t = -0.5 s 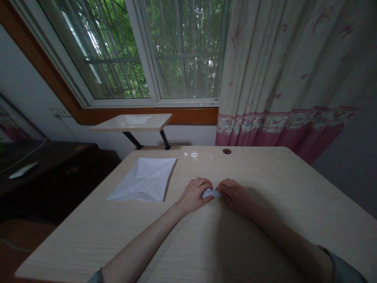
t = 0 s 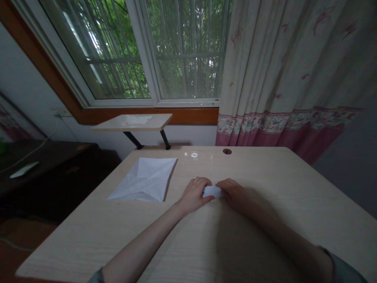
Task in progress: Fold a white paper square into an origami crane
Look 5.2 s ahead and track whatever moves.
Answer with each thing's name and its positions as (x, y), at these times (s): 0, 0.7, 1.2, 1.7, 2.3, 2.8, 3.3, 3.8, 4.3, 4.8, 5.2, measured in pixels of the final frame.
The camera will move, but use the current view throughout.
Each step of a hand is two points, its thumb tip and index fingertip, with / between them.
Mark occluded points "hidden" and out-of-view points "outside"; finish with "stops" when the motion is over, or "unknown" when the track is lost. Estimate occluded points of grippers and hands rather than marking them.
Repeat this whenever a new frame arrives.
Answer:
white folded paper crane: (213, 191) (214, 187) (213, 188) (216, 195) (217, 197) (217, 200) stops
left hand: (214, 198)/(211, 187) (209, 189)/(212, 185) (207, 188)/(211, 186) (208, 196)/(214, 187) (210, 201)/(214, 192) (213, 195)/(214, 189) (211, 194)/(214, 177) (211, 193)/(215, 179) (211, 193)/(215, 183) stops
right hand: (225, 191)/(216, 191) (222, 190)/(215, 190) (221, 193)/(213, 189) (226, 194)/(218, 193) (226, 195)/(219, 193) (223, 193)/(220, 190) (221, 191)/(216, 177) (222, 191)/(216, 175) (220, 191)/(212, 183) (221, 191)/(212, 184) (220, 187)/(221, 188)

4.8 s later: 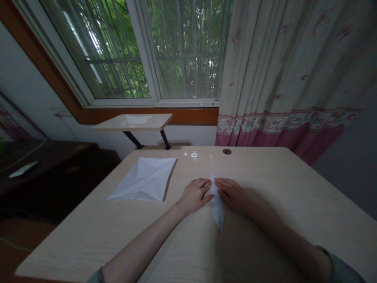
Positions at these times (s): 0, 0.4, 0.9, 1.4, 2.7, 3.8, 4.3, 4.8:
white folded paper crane: (216, 201) (217, 201) (217, 200) (217, 200) (220, 176) (211, 182) stops
left hand: (213, 196)/(214, 185) (213, 194)/(214, 185) (213, 194)/(214, 184) (212, 192)/(213, 184) (211, 192)/(215, 182) (204, 187)/(208, 185) stops
right hand: (220, 191)/(212, 184) (220, 187)/(221, 188) (218, 190)/(222, 192) (219, 188)/(222, 194) (231, 186)/(226, 177) (221, 190)/(214, 187) (225, 189)/(215, 185) (226, 186)/(216, 184)

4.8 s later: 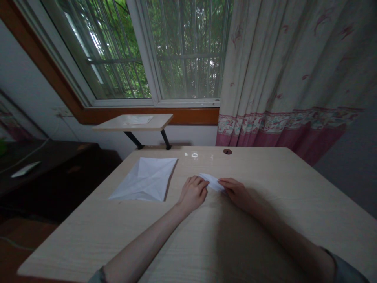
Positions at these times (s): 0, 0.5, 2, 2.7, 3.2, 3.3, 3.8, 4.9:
left hand: (205, 188)/(210, 183) (206, 190)/(213, 185) (213, 194)/(213, 192) (214, 193)/(211, 197) (212, 191)/(216, 176) (212, 191)/(217, 179) (212, 192)/(215, 185) (215, 195)/(214, 187)
right hand: (227, 187)/(216, 184) (225, 189)/(213, 184) (224, 193)/(223, 194) (221, 193)/(219, 194) (222, 190)/(216, 178) (222, 190)/(215, 180) (220, 193)/(213, 187) (224, 185)/(224, 191)

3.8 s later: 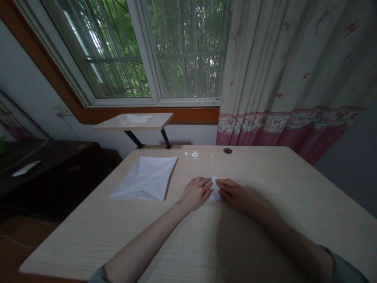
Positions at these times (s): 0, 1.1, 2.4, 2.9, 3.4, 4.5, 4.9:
left hand: (212, 191)/(215, 184) (215, 194)/(214, 186) (214, 189)/(212, 192) (217, 195)/(214, 197) (214, 190)/(213, 194) (212, 189)/(216, 187) (211, 189)/(212, 183)
right hand: (221, 192)/(213, 186) (225, 184)/(224, 190) (222, 189)/(221, 191) (223, 189)/(217, 189) (220, 196)/(214, 192) (223, 192)/(218, 186) (221, 192)/(217, 187)

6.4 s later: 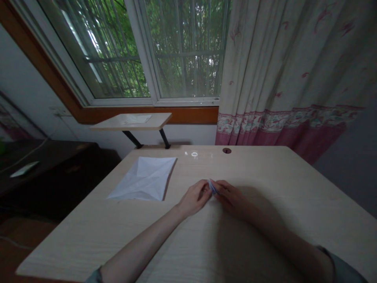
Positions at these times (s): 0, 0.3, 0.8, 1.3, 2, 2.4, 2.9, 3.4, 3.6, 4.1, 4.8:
white folded paper crane: (213, 188) (213, 188) (214, 190) (215, 192) (216, 194) (214, 187) (214, 181) (214, 179) (215, 179) (215, 180) (212, 183)
left hand: (211, 190)/(213, 188) (210, 190)/(213, 187) (210, 190)/(211, 192) (211, 193)/(210, 192) (210, 194)/(208, 198) (205, 178)/(207, 184) (201, 176)/(202, 180) (199, 173)/(201, 179) (199, 173)/(200, 179) (199, 177)/(200, 178) (205, 183)/(208, 183)
right hand: (218, 196)/(209, 184) (220, 194)/(209, 184) (223, 195)/(215, 193) (222, 193)/(226, 195) (224, 193)/(223, 195) (223, 184)/(222, 190) (226, 179)/(225, 178) (229, 175)/(230, 181) (229, 176)/(230, 181) (229, 174)/(228, 178) (227, 179)/(225, 183)

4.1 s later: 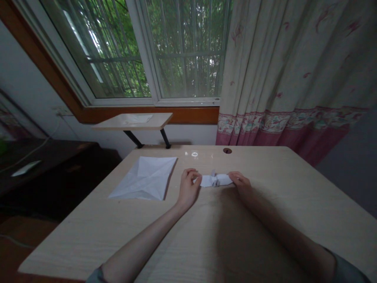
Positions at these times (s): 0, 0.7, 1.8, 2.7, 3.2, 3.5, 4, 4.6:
white folded paper crane: (215, 180) (213, 183) (215, 186) (217, 188) (216, 188) (215, 184) (215, 183) (219, 182)
left hand: (199, 177)/(201, 178) (206, 183)/(208, 183) (208, 192)/(214, 177) (210, 187)/(210, 187) (210, 187)/(209, 189) (206, 185)/(209, 187) (211, 187)/(210, 189) (213, 191)/(217, 187)
right hand: (230, 175)/(228, 178) (228, 179)/(225, 183) (221, 188)/(221, 190) (222, 186)/(223, 189) (222, 186)/(223, 189) (222, 189)/(221, 190) (222, 190)/(218, 190) (226, 191)/(221, 191)

